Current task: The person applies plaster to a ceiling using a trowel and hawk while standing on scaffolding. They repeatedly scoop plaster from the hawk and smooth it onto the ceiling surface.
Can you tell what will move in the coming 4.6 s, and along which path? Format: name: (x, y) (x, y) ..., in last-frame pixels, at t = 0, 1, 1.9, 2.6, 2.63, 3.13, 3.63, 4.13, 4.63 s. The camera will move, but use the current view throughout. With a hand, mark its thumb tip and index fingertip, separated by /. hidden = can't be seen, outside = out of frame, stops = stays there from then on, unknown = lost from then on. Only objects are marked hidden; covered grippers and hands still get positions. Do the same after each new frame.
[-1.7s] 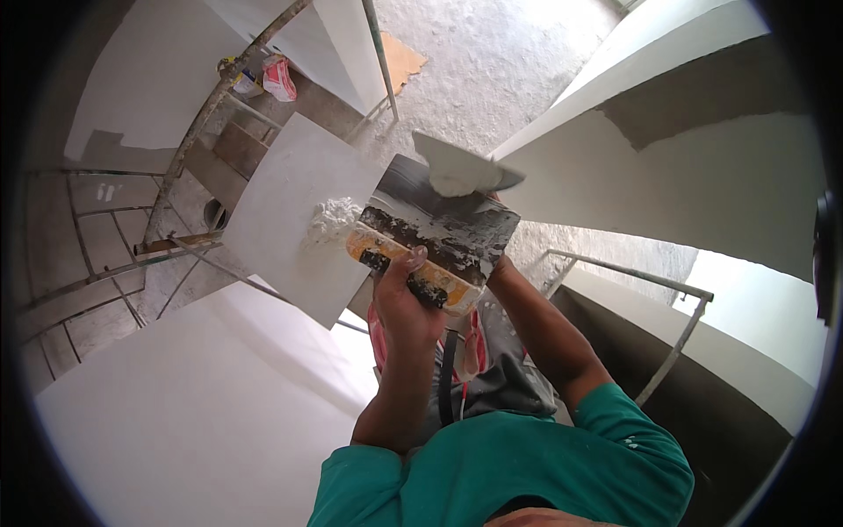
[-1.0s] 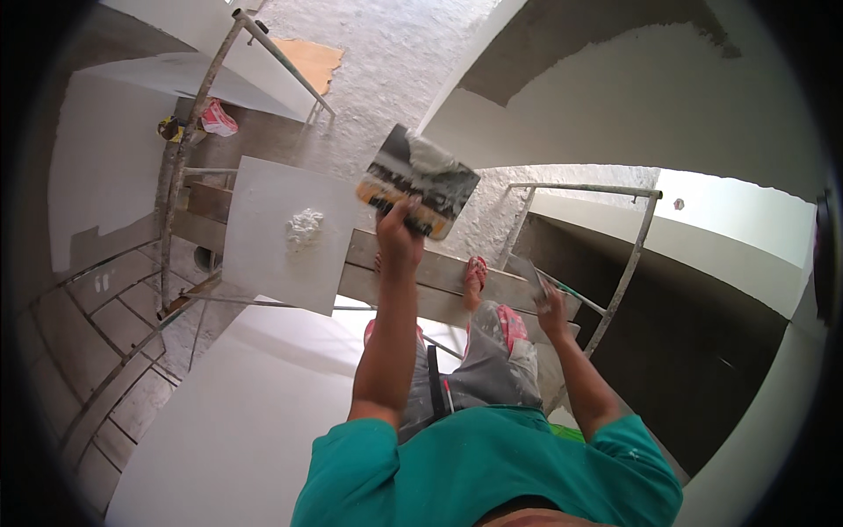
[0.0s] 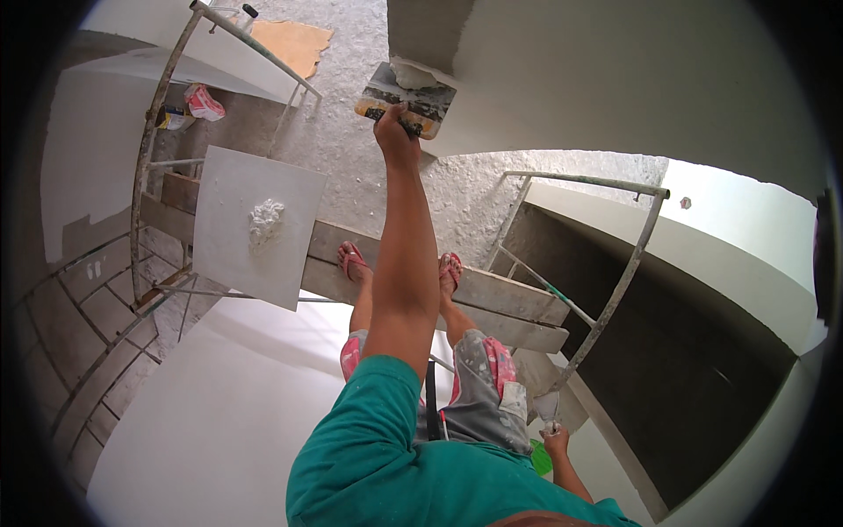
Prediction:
wide plaster scraper with orange and black handle: (406, 100) (408, 80) outside hidden hidden (403, 127) (411, 94) (403, 35) (413, 106)
small metal putty knife: (548, 410) (533, 410) (544, 387) (563, 370) (564, 370) (566, 422) (546, 433) (548, 423) (554, 429)
left hand: (402, 105)/(397, 91) (405, 73)/(401, 68) outside unknown
right hand: (543, 433)/(550, 426) (528, 431)/(537, 423) (538, 412)/(543, 405) (552, 392)/(555, 385) (553, 392)/(556, 386) (557, 444)/(561, 440) (537, 456)/(540, 455) (538, 445)/(541, 444) (543, 453)/(546, 451)

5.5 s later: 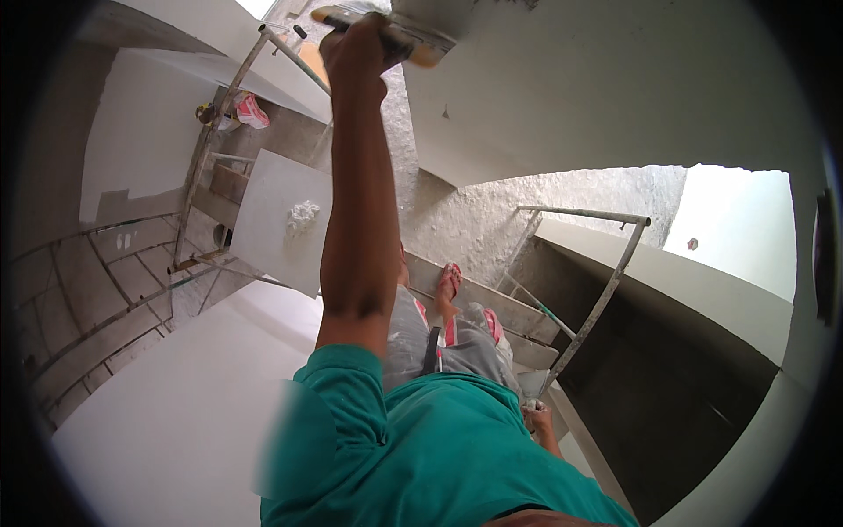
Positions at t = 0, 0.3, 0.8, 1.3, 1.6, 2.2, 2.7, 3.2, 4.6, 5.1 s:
wide plaster scraper with orange and black handle: (393, 34) (397, 138) (423, 129) (404, 111) (418, 149) (424, 108) outside (401, 145) hidden (384, 127)
small metal putty knife: (532, 387) (533, 399) (529, 416) (533, 406) (532, 409) (527, 400) (531, 380) (532, 395) (538, 381) (538, 383)
left hand: (382, 22)/(380, 28) (393, 138)/(390, 133) (420, 125)/(419, 125) (402, 112)/(400, 111) (415, 146)/(413, 145) (422, 98)/(419, 97) outside (395, 144)/(394, 142) outside (376, 128)/(374, 122)
right hand: (523, 408)/(526, 406) (524, 420)/(527, 418) (519, 436)/(522, 435) (520, 427)/(524, 426) (522, 430)/(525, 429) (515, 421)/(518, 419) (520, 402)/(522, 398) (524, 416)/(527, 414) (527, 403)/(529, 401) (530, 405)/(532, 403)

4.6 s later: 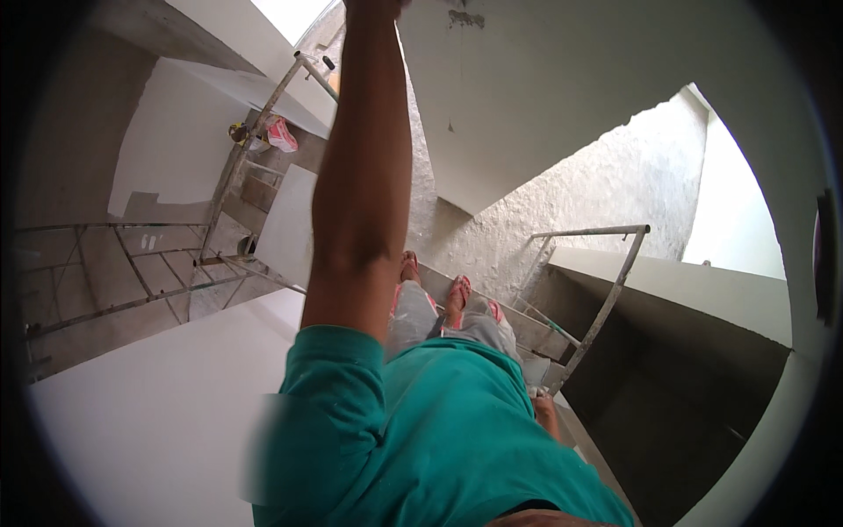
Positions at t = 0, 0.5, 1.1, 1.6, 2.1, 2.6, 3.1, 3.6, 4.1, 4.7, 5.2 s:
wide plaster scraper with orange and black handle: hidden (398, 123) (435, 142) (431, 114) outside (395, 130) (437, 148) (436, 130) (433, 60) (378, 159) (412, 284)
small metal putty knife: (536, 374) (537, 379) (523, 410) (528, 396) (538, 374) (539, 379) (529, 409) (523, 405) (534, 383) (561, 294) (478, 230)
left hand: outside (392, 123)/(391, 121) (432, 139)/(431, 142) (429, 106)/(428, 107) outside (390, 125)/(390, 124) (435, 146)/(434, 151) (436, 125)/(434, 129) (430, 44)/(433, 54) (382, 172)/(366, 143) (410, 278)/(416, 253)
right hand: (524, 396)/(527, 395) (528, 400)/(530, 399) (512, 430)/(515, 428) (518, 416)/(520, 414) (526, 394)/(529, 392) (531, 404)/(533, 400) (520, 429)/(523, 428) (512, 426)/(515, 424) (523, 408)/(525, 406) (558, 325)/(561, 325) (503, 273)/(511, 253)

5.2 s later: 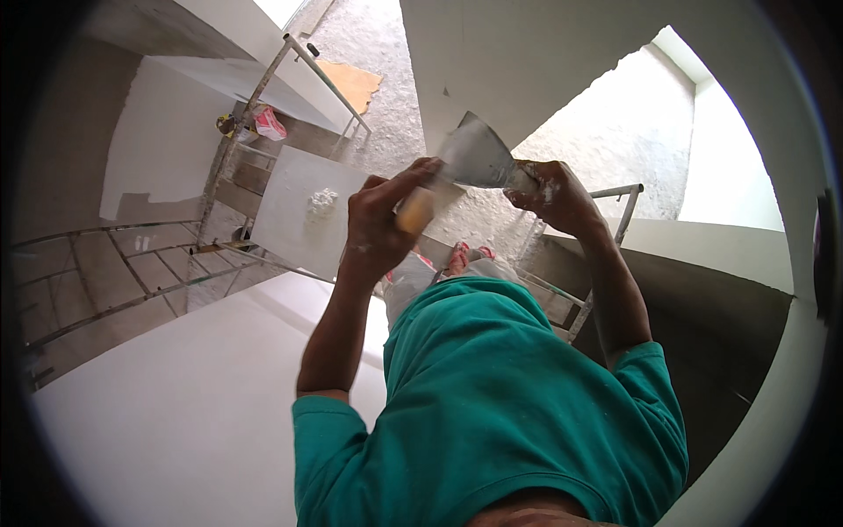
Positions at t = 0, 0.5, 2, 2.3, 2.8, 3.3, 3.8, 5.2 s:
wide plaster scraper with orange and black handle: (424, 204) (389, 184) (422, 101) (412, 66) (421, 115) (423, 87) (391, 30) (412, 27)
small metal putty knife: (482, 158) (463, 135) (542, 352) (541, 349) (542, 360) (536, 354) (542, 332) (544, 325)
left hand: (422, 200)/(427, 172) (378, 196)/(372, 182) (423, 96)/(423, 99) (413, 60)/(413, 65) (419, 112)/(419, 114) (423, 81)/(422, 85) (384, 30)/(384, 33) (408, 15)/(411, 22)
right hand: (511, 196)/(516, 179) (476, 170)/(475, 138) (536, 373)/(542, 369) (536, 370)/(543, 365) (534, 382)/(541, 377) (529, 377)/(537, 371) (537, 354)/(541, 349) (539, 350)/(542, 346)

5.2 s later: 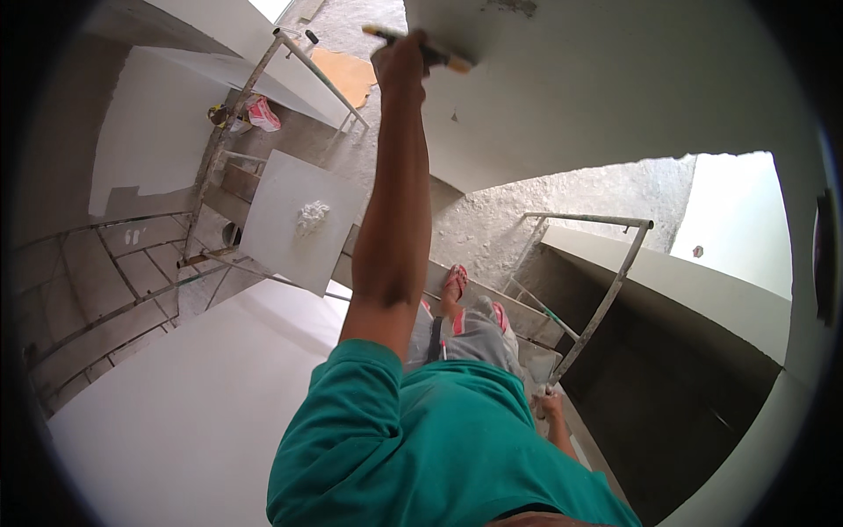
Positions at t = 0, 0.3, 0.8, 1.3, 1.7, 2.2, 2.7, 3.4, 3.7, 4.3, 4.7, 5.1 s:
wide plaster scraper with orange and black handle: (424, 50) (379, 55) (392, 272) (376, 262) (378, 195) (421, 143) (429, 126) (380, 254) (389, 295) (300, 255) (311, 243) (301, 248)
small metal putty knife: (541, 372) (567, 327) (520, 244) (515, 249) (486, 310) (475, 356) (485, 342) (496, 281) (469, 260) (411, 201) (402, 197) (406, 196)
left hand: (420, 34)/(423, 42) (371, 57)/(367, 45) (416, 313)/(396, 285) (383, 269)/(385, 247) (380, 198)/(382, 200) (424, 144)/(425, 145) (432, 121)/(429, 125) (379, 260)/(378, 259) (385, 298)/(384, 294) (300, 265)/(297, 256) (310, 251)/(308, 245) (304, 256)/(301, 249)
right hand: (534, 397)/(537, 393) (565, 350)/(567, 345) (536, 295)/(543, 263) (515, 296)/(522, 268) (472, 334)/(482, 323) (450, 375)/(473, 370) (469, 359)/(490, 351) (483, 310)/(501, 294) (458, 286)/(474, 270) (413, 218)/(417, 209) (407, 211)/(408, 207) (409, 210)/(411, 206)

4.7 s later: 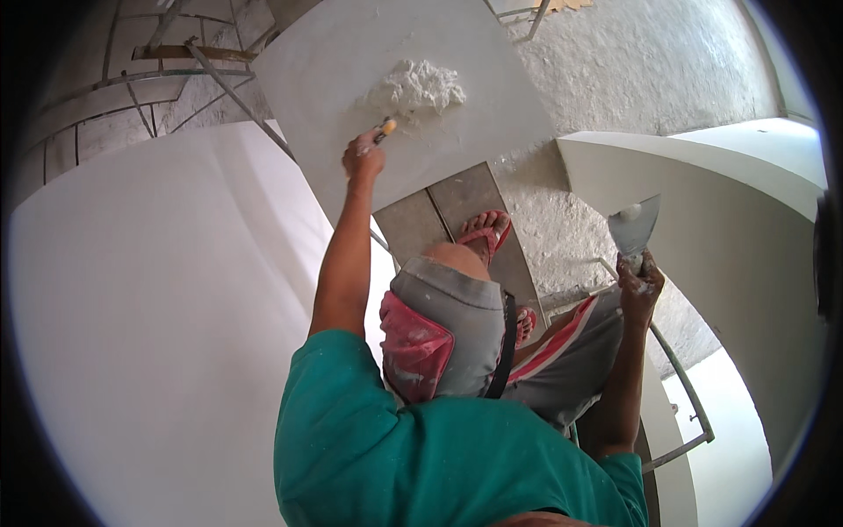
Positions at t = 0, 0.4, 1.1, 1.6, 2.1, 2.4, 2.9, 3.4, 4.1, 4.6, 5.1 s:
wide plaster scraper with orange and black handle: (382, 129) (357, 127) (402, 150) (367, 129) (360, 151) (355, 140) (384, 148) (534, 126) hidden hidden (779, 338)
small metal putty knife: (634, 231) (644, 241) (634, 251) (636, 254) (633, 251) (628, 249) (564, 187) (600, 143) hidden (641, 483) outside
left hand: (370, 143)/(374, 129) (354, 145)/(357, 127) (379, 157)/(388, 140) (363, 147)/(371, 128) (364, 176)/(365, 161) (355, 158)/(359, 145) (379, 168)/(374, 143) (502, 157)/(544, 122) unknown
right hand: (621, 262)/(626, 254) (631, 269)/(634, 262) (625, 281)/(629, 275) (624, 285)/(628, 277) (622, 283)/(627, 274) (621, 282)/(626, 273) (575, 228)/(575, 219) (600, 198)/(610, 168) unknown

